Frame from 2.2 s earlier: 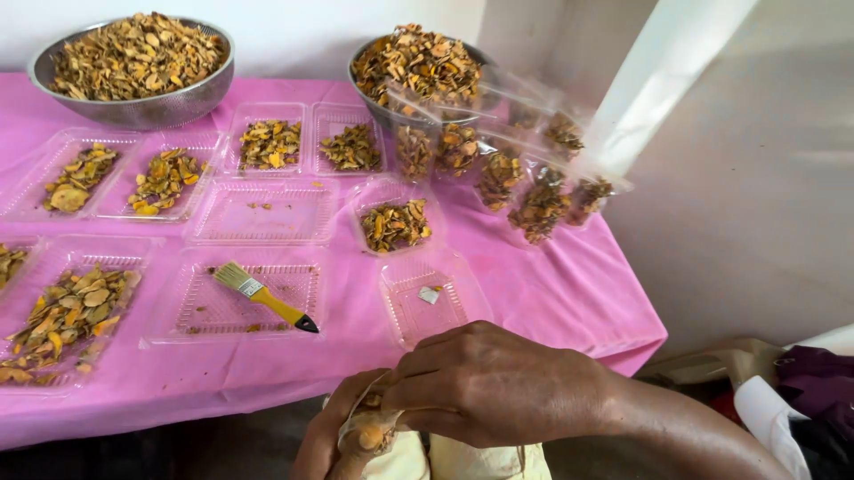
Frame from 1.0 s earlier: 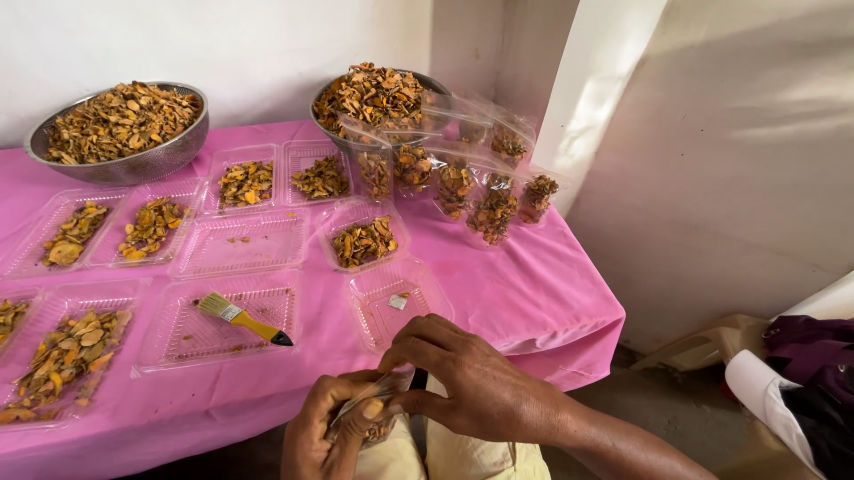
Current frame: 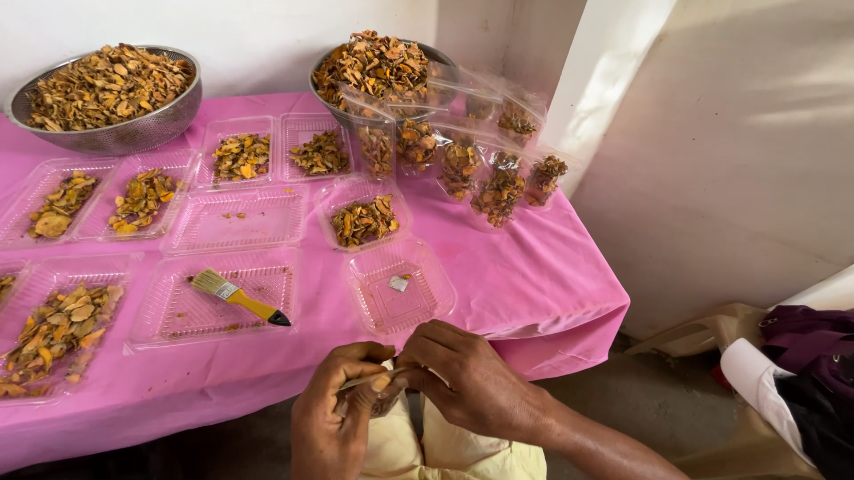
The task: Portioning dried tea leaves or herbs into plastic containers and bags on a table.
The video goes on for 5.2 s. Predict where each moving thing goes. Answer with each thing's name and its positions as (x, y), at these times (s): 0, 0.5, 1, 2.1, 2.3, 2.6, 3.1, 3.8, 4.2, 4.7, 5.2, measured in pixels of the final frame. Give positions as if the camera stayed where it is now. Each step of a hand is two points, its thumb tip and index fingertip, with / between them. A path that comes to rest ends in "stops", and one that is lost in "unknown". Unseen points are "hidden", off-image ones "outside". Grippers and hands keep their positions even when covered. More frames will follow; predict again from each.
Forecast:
small clear zip bag of dried herbs: (378, 391) (352, 381) (367, 396) (448, 375) (460, 367) (458, 373) (454, 376) (453, 381) (462, 405) (465, 408) (458, 402)
left hand: (387, 378)/(386, 376) (337, 367)/(336, 366) (332, 370)/(328, 379) (391, 392)/(401, 381) (428, 444)/(429, 432) (437, 436)/(433, 427) (431, 431)/(431, 422) (410, 423)/(414, 416) (415, 428)/(422, 426) (393, 444)/(414, 425) (405, 416)/(394, 411)
right hand: (399, 372)/(402, 371) (389, 407)/(396, 379) (404, 423)/(415, 422) (451, 390)/(435, 373) (471, 374)/(451, 370) (468, 380)/(448, 372) (464, 377)/(446, 389) (452, 398)/(430, 398) (483, 368)/(480, 359) (488, 350)/(496, 381) (496, 355)/(511, 390)

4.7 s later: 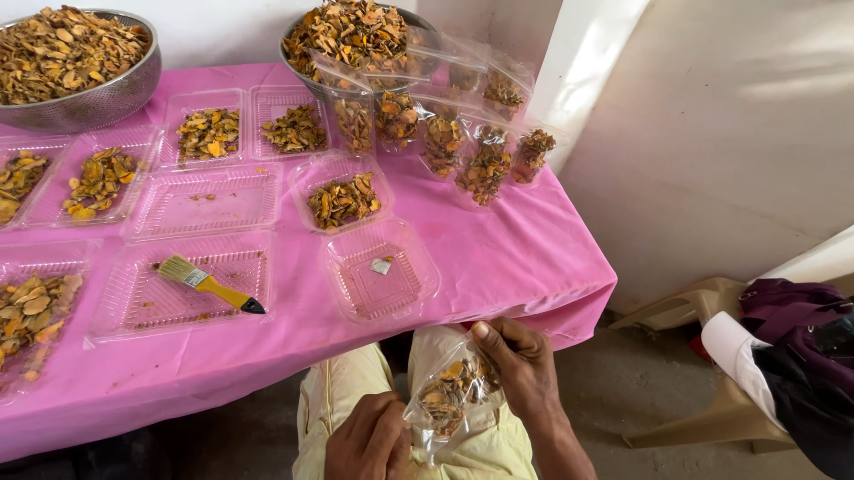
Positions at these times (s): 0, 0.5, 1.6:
small clear zip bag of dried herbs: (454, 389) (446, 384) (429, 367)
left hand: (381, 427)/(402, 408) (392, 400)/(380, 395) (373, 392)/(377, 391)
right hand: (477, 330)/(485, 361) (485, 335)/(501, 370) (474, 386)/(456, 338)

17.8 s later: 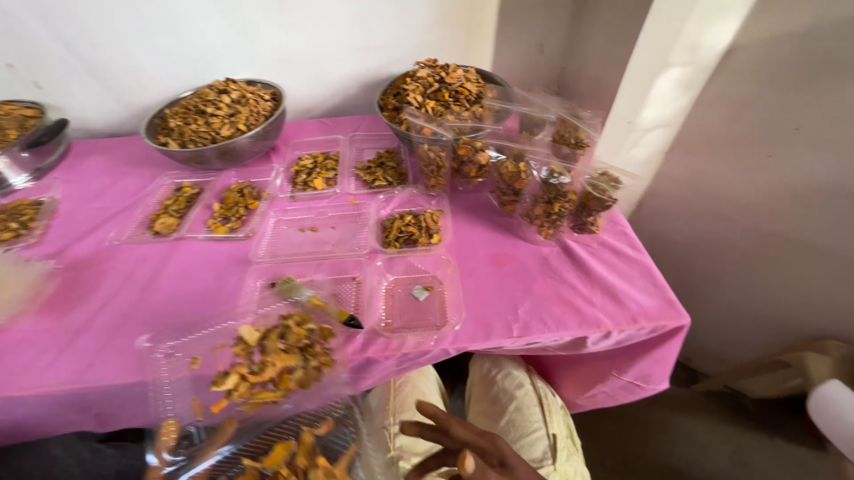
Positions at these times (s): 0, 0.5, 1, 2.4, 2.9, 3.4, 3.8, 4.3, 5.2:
open clear clamshell container with dried herbs: hidden (451, 420) (504, 413) hidden hidden hidden (501, 313) (357, 276) (327, 271)
right hand: (465, 460)/(421, 406) (520, 450)/(516, 395) (575, 440)/(575, 384) unknown

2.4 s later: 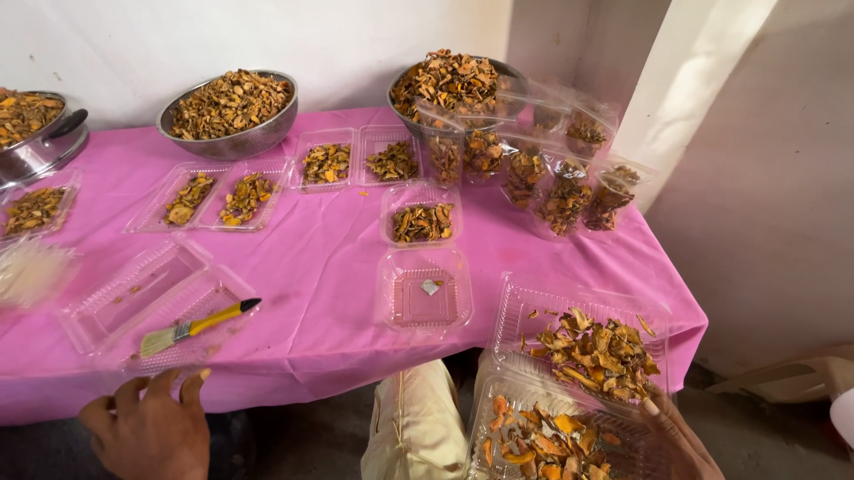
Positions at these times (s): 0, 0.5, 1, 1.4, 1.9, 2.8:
open clear clamshell container with dried herbs: hidden hidden hidden (507, 310) (363, 271) (334, 265)
left hand: (194, 376)/(171, 375) (232, 343)/(193, 337) (381, 294)/(362, 270) (421, 286)/(411, 281) (240, 365)/(255, 321) (268, 338)/(261, 315)

